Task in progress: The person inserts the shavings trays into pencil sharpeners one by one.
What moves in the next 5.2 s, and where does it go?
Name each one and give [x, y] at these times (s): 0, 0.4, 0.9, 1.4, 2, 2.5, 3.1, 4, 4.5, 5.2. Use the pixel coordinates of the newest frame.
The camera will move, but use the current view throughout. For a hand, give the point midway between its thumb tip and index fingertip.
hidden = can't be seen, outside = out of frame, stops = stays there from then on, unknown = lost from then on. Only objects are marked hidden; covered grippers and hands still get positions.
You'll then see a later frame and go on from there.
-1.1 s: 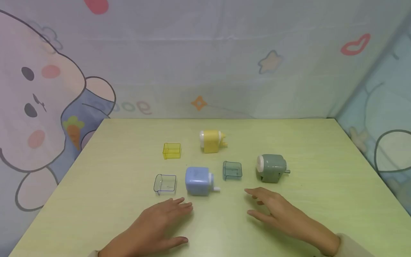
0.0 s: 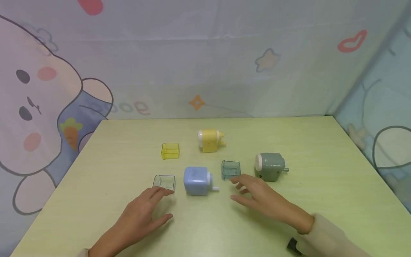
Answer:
clear blue shavings tray: [164, 183] [164, 183] [164, 183] [164, 183] [164, 183] [164, 183] [165, 185] [164, 185] [166, 185] [172, 186]
left hand: [180, 198] [175, 191] [171, 188] [167, 184] [166, 184] [169, 182] [168, 181] [168, 181] [170, 182] [175, 181]
right hand: [234, 184] [230, 180] [225, 178] [219, 175] [213, 173] [209, 173] stops

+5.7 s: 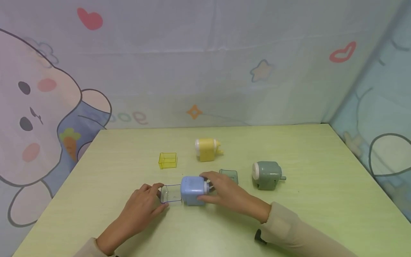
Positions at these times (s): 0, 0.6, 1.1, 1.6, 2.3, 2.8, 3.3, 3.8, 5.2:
clear blue shavings tray: [171, 194] [175, 194] [174, 194] [175, 195] [176, 194] [176, 195] [177, 194] stops
left hand: [175, 190] [179, 190] [180, 190] [180, 190] [182, 190] [184, 190] [187, 190] [188, 190] [191, 189]

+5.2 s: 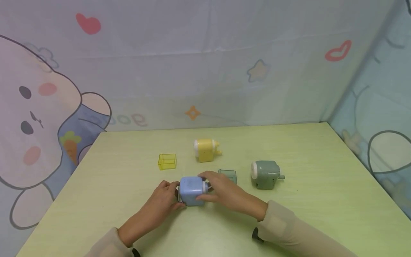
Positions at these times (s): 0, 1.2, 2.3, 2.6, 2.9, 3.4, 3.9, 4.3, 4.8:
left hand: [190, 190] [192, 189] [194, 189] [194, 189] [194, 190] [191, 190] [187, 188] [184, 186] [181, 183]
right hand: [203, 184] [204, 184] [204, 184] [204, 183] [204, 183] [207, 176] [211, 168] [213, 164] [215, 159]

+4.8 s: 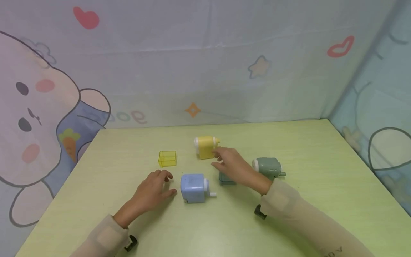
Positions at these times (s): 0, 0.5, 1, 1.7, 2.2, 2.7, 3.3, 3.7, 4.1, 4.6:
left hand: [182, 181] [179, 179] [176, 177] [171, 171] [168, 167] [168, 164] [170, 157] stops
right hand: [216, 156] [218, 152] [220, 146] [221, 141] [220, 138] [219, 139] [215, 141] stops

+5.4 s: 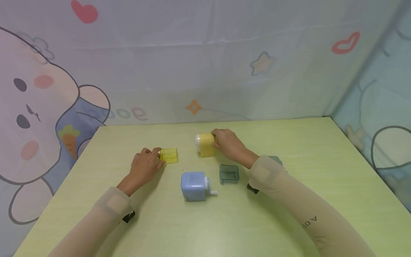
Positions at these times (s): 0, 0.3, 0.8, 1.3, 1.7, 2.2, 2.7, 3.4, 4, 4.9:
clear yellow shavings tray: [169, 156] [171, 155] [176, 154] [180, 154] [182, 154] [185, 153] [188, 152] [190, 152] stops
left hand: [172, 154] [174, 153] [179, 152] [183, 152] [184, 152] [188, 150] [189, 151] [191, 150] [194, 150] [195, 149]

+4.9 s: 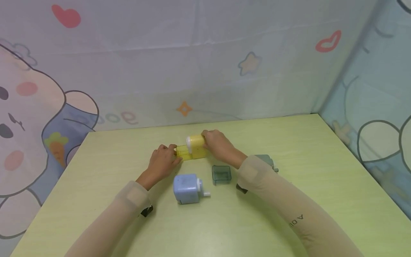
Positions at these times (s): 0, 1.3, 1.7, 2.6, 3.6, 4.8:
left hand: [187, 151] [191, 149] [192, 149] [193, 149] [194, 149] [197, 150]

